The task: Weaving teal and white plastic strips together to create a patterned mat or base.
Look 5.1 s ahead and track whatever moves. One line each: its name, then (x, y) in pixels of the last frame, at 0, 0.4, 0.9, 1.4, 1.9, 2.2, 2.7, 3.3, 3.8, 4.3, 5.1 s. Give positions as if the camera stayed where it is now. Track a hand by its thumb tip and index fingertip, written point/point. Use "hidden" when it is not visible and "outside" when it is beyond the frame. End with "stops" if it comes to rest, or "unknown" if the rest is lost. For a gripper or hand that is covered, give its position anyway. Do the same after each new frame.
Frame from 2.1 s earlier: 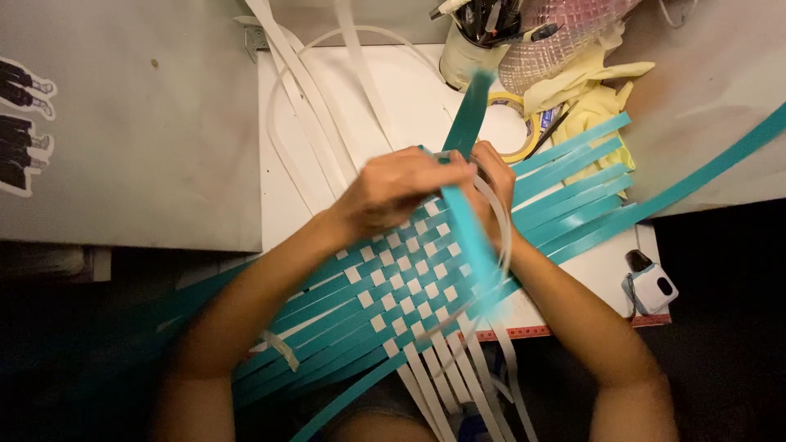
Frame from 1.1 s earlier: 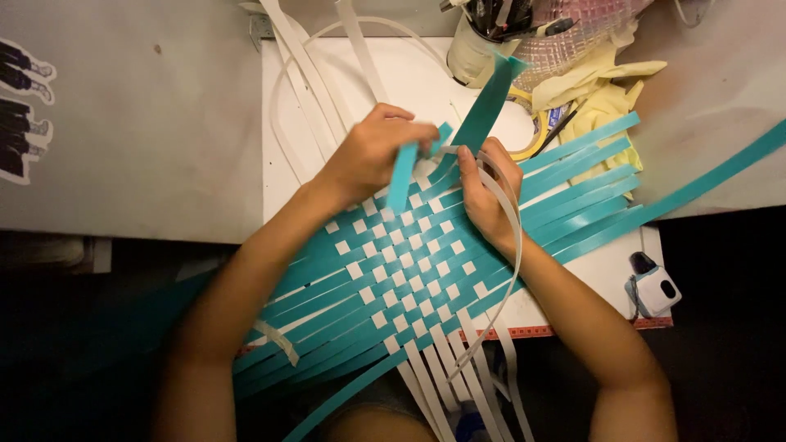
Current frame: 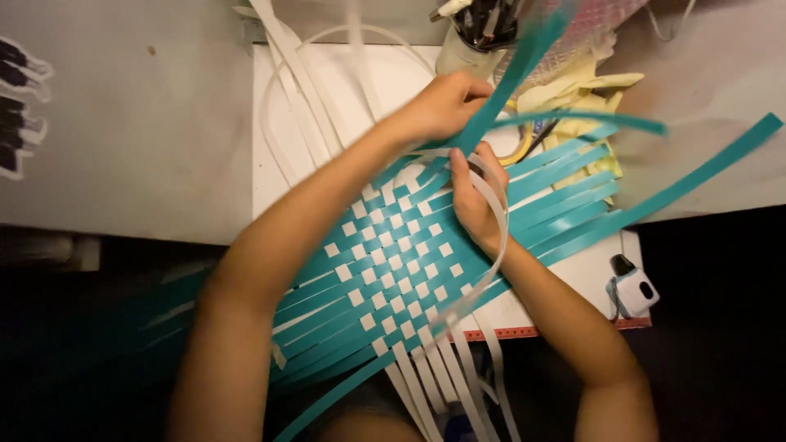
teal plastic strip: (540, 115) (557, 135) (456, 110) (441, 95) (442, 94) (445, 92) (441, 89) (449, 95) (458, 99) (464, 107) (461, 101)
teal plastic strip: (516, 71) (507, 98) (421, 189) (469, 142) (485, 130) (492, 121) (493, 119) (498, 114) (499, 115) (508, 104) (514, 105)
teal plastic strip: hidden (533, 93) (455, 200) hidden hidden hidden (531, 115) (535, 111) (534, 111) (543, 105) (550, 103)
left hand: (489, 102)/(474, 119) (586, 137)/(613, 139) (437, 106)/(481, 123) (405, 121)/(439, 121) (411, 129)/(438, 121) (411, 136)/(439, 138) (413, 137)/(434, 134) (409, 139)/(447, 143) (417, 169)/(463, 128) (425, 158)/(440, 146) (415, 167)/(445, 148)
right hand: (455, 151)/(469, 177) (457, 157)/(452, 164) (460, 164)/(458, 174) (454, 157)/(452, 156) (454, 156)/(462, 168) (454, 155)/(459, 164) (455, 157)/(454, 155) (460, 148)/(453, 152) (462, 150)/(457, 155) (461, 148)/(456, 155) (471, 153)/(464, 155)

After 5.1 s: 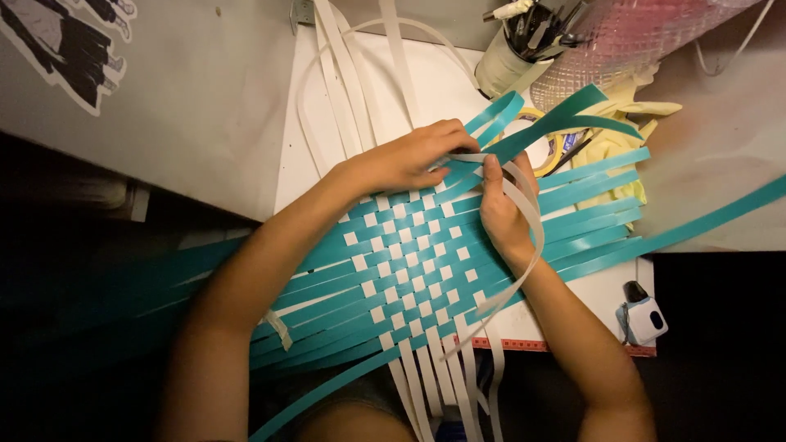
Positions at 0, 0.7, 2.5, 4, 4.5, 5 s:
teal plastic strip: (501, 108) (498, 100) hidden (525, 211) (526, 215) (495, 218)
white plastic strip: (532, 219) (515, 207) (498, 244) (545, 233) (544, 236) (533, 230)
teal plastic strip: (589, 122) (603, 122) hidden (608, 117) (584, 121) (563, 125)

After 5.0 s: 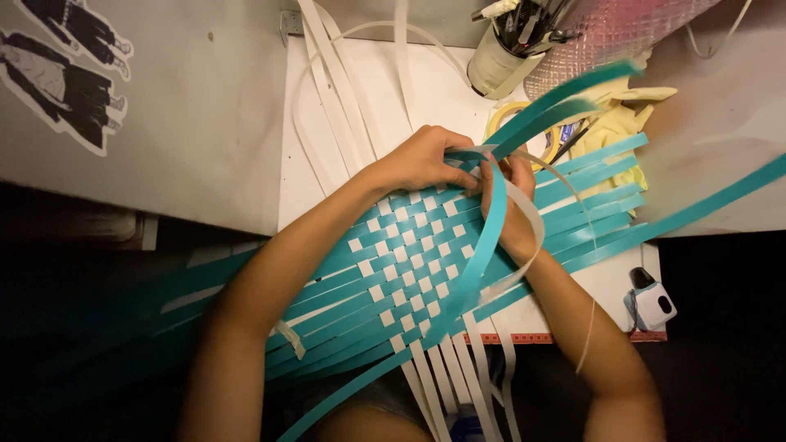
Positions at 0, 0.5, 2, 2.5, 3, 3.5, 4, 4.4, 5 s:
teal plastic strip: (496, 211) (464, 219) (560, 205) (561, 185) (560, 179) (537, 157) (554, 181) (561, 174) (521, 154)
white plastic strip: (536, 221) (549, 227) (553, 209) (559, 203) (561, 192) (589, 193) (544, 221) (555, 233) (538, 226)
white plastic strip: (577, 199) (577, 221) (581, 249) (589, 224) (585, 213) (616, 174) (542, 169) (536, 153) (577, 205)
teal plastic strip: (553, 98) (536, 104) (515, 127) (517, 121) (524, 102) (545, 77) (525, 80) (510, 81) (484, 114)
teal plastic strip: (559, 114) (537, 133) (509, 152) (529, 126) (520, 129) (523, 110) (506, 116) (512, 131) (479, 129)
left hand: (476, 181)/(479, 169) (477, 180)/(478, 174) (468, 157)/(470, 153) (468, 148)/(467, 150) (473, 149)/(475, 148) stops
right hand: (485, 159)/(488, 148) (485, 158)/(497, 194) (466, 140)/(470, 172) (473, 150)/(470, 141) (471, 151)/(472, 134) (482, 158)/(486, 172) (477, 164)/(473, 162) (476, 171)/(487, 152) (476, 166)/(472, 163)

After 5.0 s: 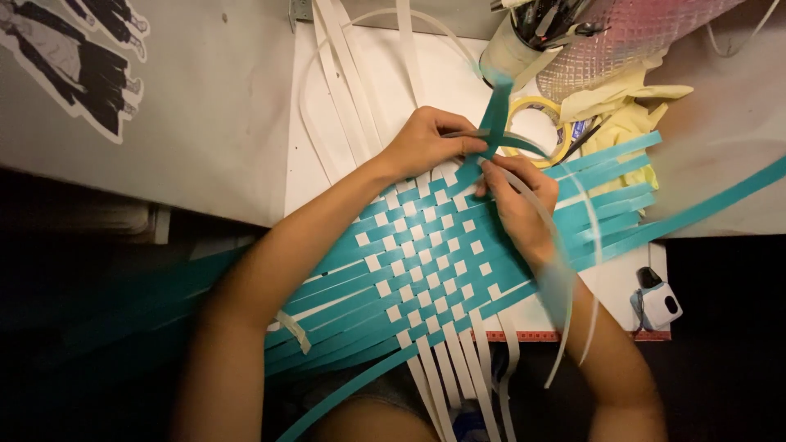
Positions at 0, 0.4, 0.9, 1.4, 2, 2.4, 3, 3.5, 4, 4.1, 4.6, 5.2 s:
teal plastic strip: (534, 150) (555, 185) (591, 170) (573, 175) (574, 173) (584, 174) (591, 157) (555, 129) (433, 101) (428, 71) (418, 54) (493, 119)
white plastic strip: (549, 223) (555, 226) (571, 245) (574, 246) (572, 238) (573, 235) (571, 229) (557, 208) (581, 231) (570, 220) (568, 225) (566, 226)
white plastic strip: (589, 203) (571, 189) (578, 147) (624, 163) (592, 205) (606, 201) (573, 192) (548, 174) (563, 180) (580, 194) (578, 201) (567, 195)
teal plastic strip: (497, 108) (497, 55) (531, 50) (524, 70) (538, 78) (517, 70) (519, 99) (563, 67) (559, 85) (549, 98) (568, 88) (569, 78)
teal plastic strip: (491, 123) (486, 101) (513, 105) (512, 100) (543, 88) (559, 89) (566, 114) (567, 123) (557, 129) (578, 120) (563, 130) (544, 145)
left hand: (486, 144)/(487, 142) (487, 151)/(477, 145) (485, 132)/(484, 141) (472, 115)/(488, 118) (487, 147)/(490, 140) (488, 146)/(485, 138) (488, 147)/(488, 141) (486, 142)/(488, 135) (434, 99)/(442, 108) (432, 93)/(435, 99) (430, 92)/(418, 63) (450, 121)/(457, 111)
right hand: (487, 161)/(483, 158) (488, 160)/(484, 159) (494, 151)/(480, 181) (496, 154)/(481, 185) (493, 153)/(482, 174) (494, 156)/(481, 177) (497, 154)/(486, 168) (500, 154)/(487, 160) (499, 153)/(492, 154) (499, 154)/(494, 148) (503, 155)/(495, 150) (507, 150)/(490, 163)

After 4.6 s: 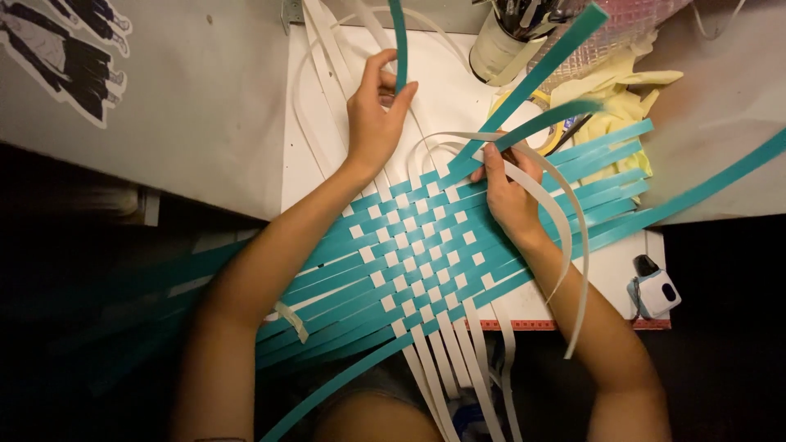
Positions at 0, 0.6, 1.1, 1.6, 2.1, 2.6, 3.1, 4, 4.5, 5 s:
teal plastic strip: (402, 49) (479, 110) (492, 100) (484, 117) (477, 116) (497, 124) (483, 120) (490, 108) (484, 106) (441, 64)
white plastic strip: (555, 212) (544, 210) (550, 215) (564, 221) (555, 221) (542, 215) (535, 215) (505, 202) (493, 210) (454, 156)
white plastic strip: (565, 188) (552, 182) (541, 146) (529, 112) (529, 112) (540, 112) (518, 83) (509, 108) (515, 103) (519, 97)
teal plastic strip: (538, 74) (535, 63) (552, 81) (559, 80) (559, 80) (559, 80) (559, 80) (540, 114) (541, 104) (515, 91)
teal plastic strip: (547, 118) (527, 134) (560, 102) (563, 109) (551, 126) (540, 128) (527, 116) (560, 125) (563, 116) (554, 138)
left hand: (416, 86)/(403, 58) (437, 114)/(444, 103) (436, 127)/(453, 118) (446, 135)/(447, 125) (445, 133)/(445, 124) (446, 144)/(451, 137) (444, 150)/(452, 128) (439, 140)/(451, 123) (440, 143)/(450, 120) (436, 120)/(427, 112)
right hand: (489, 145)/(482, 140) (491, 140)/(476, 154) (491, 142)/(480, 152) (498, 144)/(490, 143) (494, 145)/(492, 140) (491, 145)/(486, 146) (487, 161)/(494, 145) (498, 160)/(493, 140) (483, 159)/(485, 136) (473, 153)/(479, 160)

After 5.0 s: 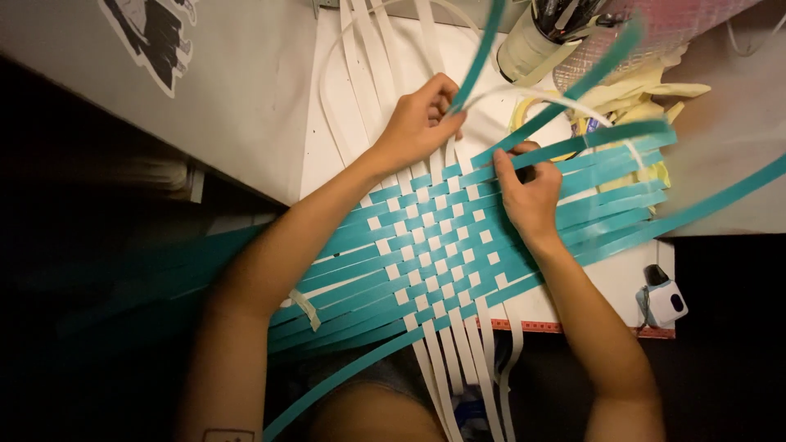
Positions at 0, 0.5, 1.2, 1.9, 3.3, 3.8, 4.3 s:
teal plastic strip: (479, 59) (448, 52) (422, 30) (507, 83) (513, 77) (522, 84) (536, 116)
white plastic strip: (511, 152) (477, 92) (477, 92) (477, 92) hidden hidden hidden
white plastic strip: (553, 98) (553, 53) (425, 116) (382, 52) (416, 34) hidden hidden
teal plastic strip: (571, 96) (571, 96) (571, 96) (571, 96) (609, 129) (605, 124) (598, 110)
teal plastic strip: (583, 142) (614, 136) (605, 125) (603, 126) (630, 137) (641, 119) (607, 109)
left hand: (468, 116)/(459, 107) (456, 95)/(448, 75) (453, 86)/(439, 82) (420, 82)/(371, 30) (437, 92)/(451, 78) (470, 123)/(459, 126) (476, 145)/(467, 143)
right hand: (500, 152)/(504, 159) (540, 147)/(616, 132) (502, 158)/(511, 154) (527, 157)/(529, 136) (509, 148)/(502, 156) (510, 147)/(515, 173) (513, 155)/(517, 159)

